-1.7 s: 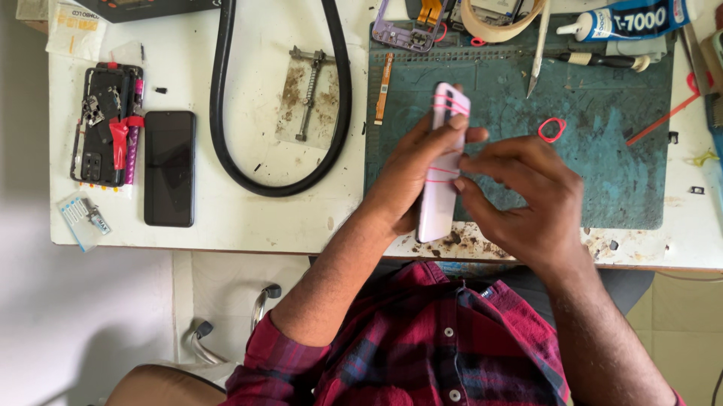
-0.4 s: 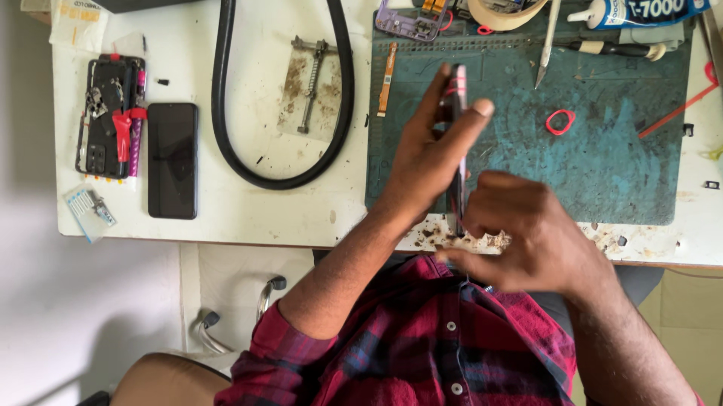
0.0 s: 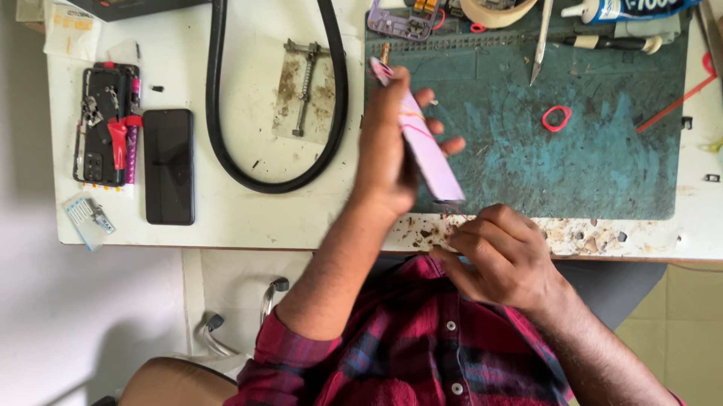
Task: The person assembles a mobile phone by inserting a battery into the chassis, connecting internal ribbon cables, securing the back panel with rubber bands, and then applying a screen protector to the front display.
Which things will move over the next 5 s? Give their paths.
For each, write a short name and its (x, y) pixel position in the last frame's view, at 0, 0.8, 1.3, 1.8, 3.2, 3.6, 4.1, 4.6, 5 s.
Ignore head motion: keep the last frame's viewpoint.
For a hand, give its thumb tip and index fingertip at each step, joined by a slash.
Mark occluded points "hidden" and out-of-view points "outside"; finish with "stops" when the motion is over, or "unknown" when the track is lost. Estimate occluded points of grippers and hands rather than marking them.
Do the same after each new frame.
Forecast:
lilac smartphone: (420, 138) (420, 167) (451, 181) (451, 178) (426, 189) (424, 199) (436, 220) (443, 227) (456, 235)
twisted red rubber band: (491, 174) (550, 121) (515, 140) stops
orange-yellow rubber band: (411, 115) (420, 157) (445, 172) (457, 195) (476, 304) (555, 134) (574, 118) stops
bunch of red rubber bands: (386, 72) (432, 109) (467, 124) (459, 116) (408, 124) (439, 139) (450, 169) (472, 182) (498, 192)
left hand: (402, 78)/(412, 76) (399, 103)/(453, 81) (427, 109)/(486, 91) (479, 132)/(480, 78) (387, 104)/(411, 90) (413, 125)/(467, 117) (405, 133)/(491, 145) (445, 167)/(497, 168) (455, 177)/(511, 184)
right hand: (441, 245)/(460, 242) (564, 124)/(561, 121) (463, 186)/(455, 174) (477, 213)/(476, 201) (501, 337)/(506, 319) (559, 135)/(576, 124) (473, 176)/(472, 161) (489, 191)/(500, 178) (523, 147)/(530, 148)

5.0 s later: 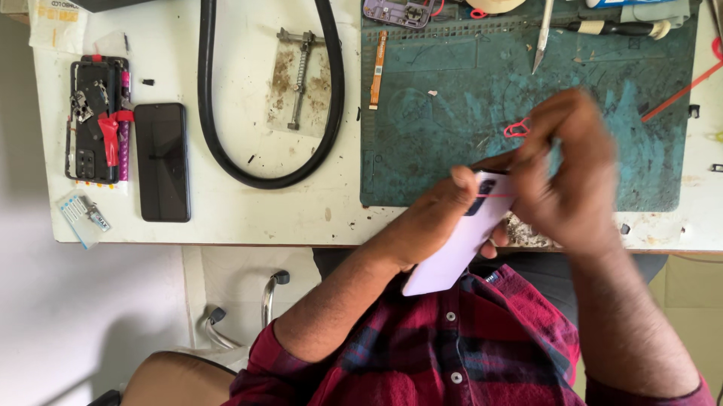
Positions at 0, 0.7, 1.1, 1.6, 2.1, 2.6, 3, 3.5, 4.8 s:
lilac smartphone: (460, 233) (442, 188) (461, 210) (464, 212) (471, 211) (471, 212) (494, 211) (491, 212) (509, 209)
bunch of red rubber bands: (503, 189) (589, 84) stops
left hand: (458, 175)/(516, 180) (374, 133)/(415, 100) (361, 199)/(380, 154) (367, 198)/(385, 155) (394, 206)/(398, 163) (433, 233)/(418, 164) (513, 265)/(463, 183) (497, 256)/(450, 156) (519, 228)/(498, 187)
right hand: (529, 142)/(536, 144) (468, 260)/(493, 203) (492, 244)/(524, 234) (494, 245)/(525, 239) (481, 238)/(507, 223) (478, 229)/(495, 217) (490, 234)/(525, 227) (502, 227)/(495, 228) (510, 229)/(541, 216)

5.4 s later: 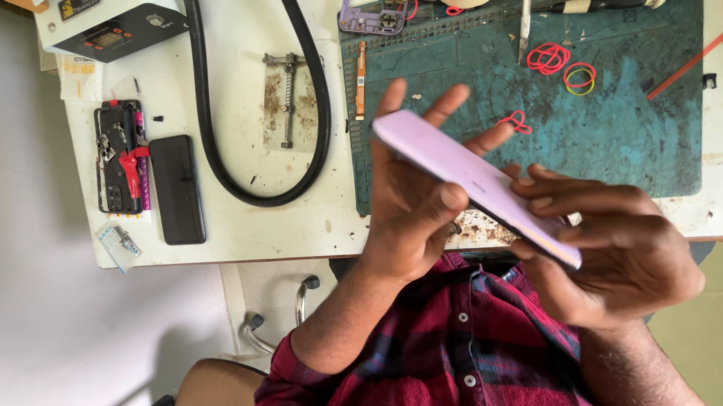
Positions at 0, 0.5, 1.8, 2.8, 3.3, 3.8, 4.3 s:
lilac smartphone: (474, 186) (472, 187) (545, 160) (410, 129) (512, 134) (501, 126) (496, 122)
printed screen protective film: hidden hidden (545, 162) (406, 127) (510, 133) (500, 128) (447, 146)
left hand: (456, 192)/(400, 92) (467, 212)/(381, 106) (488, 210)/(507, 105) (379, 132)/(369, 106) (492, 131)/(485, 103) (483, 178)/(487, 82) (465, 174)/(473, 117)
right hand: (522, 233)/(563, 217) (505, 226)/(540, 222) (583, 184)/(615, 150) (706, 6)/outside (570, 116)/(580, 93) (572, 115)/(572, 113) (446, 181)/(445, 170)

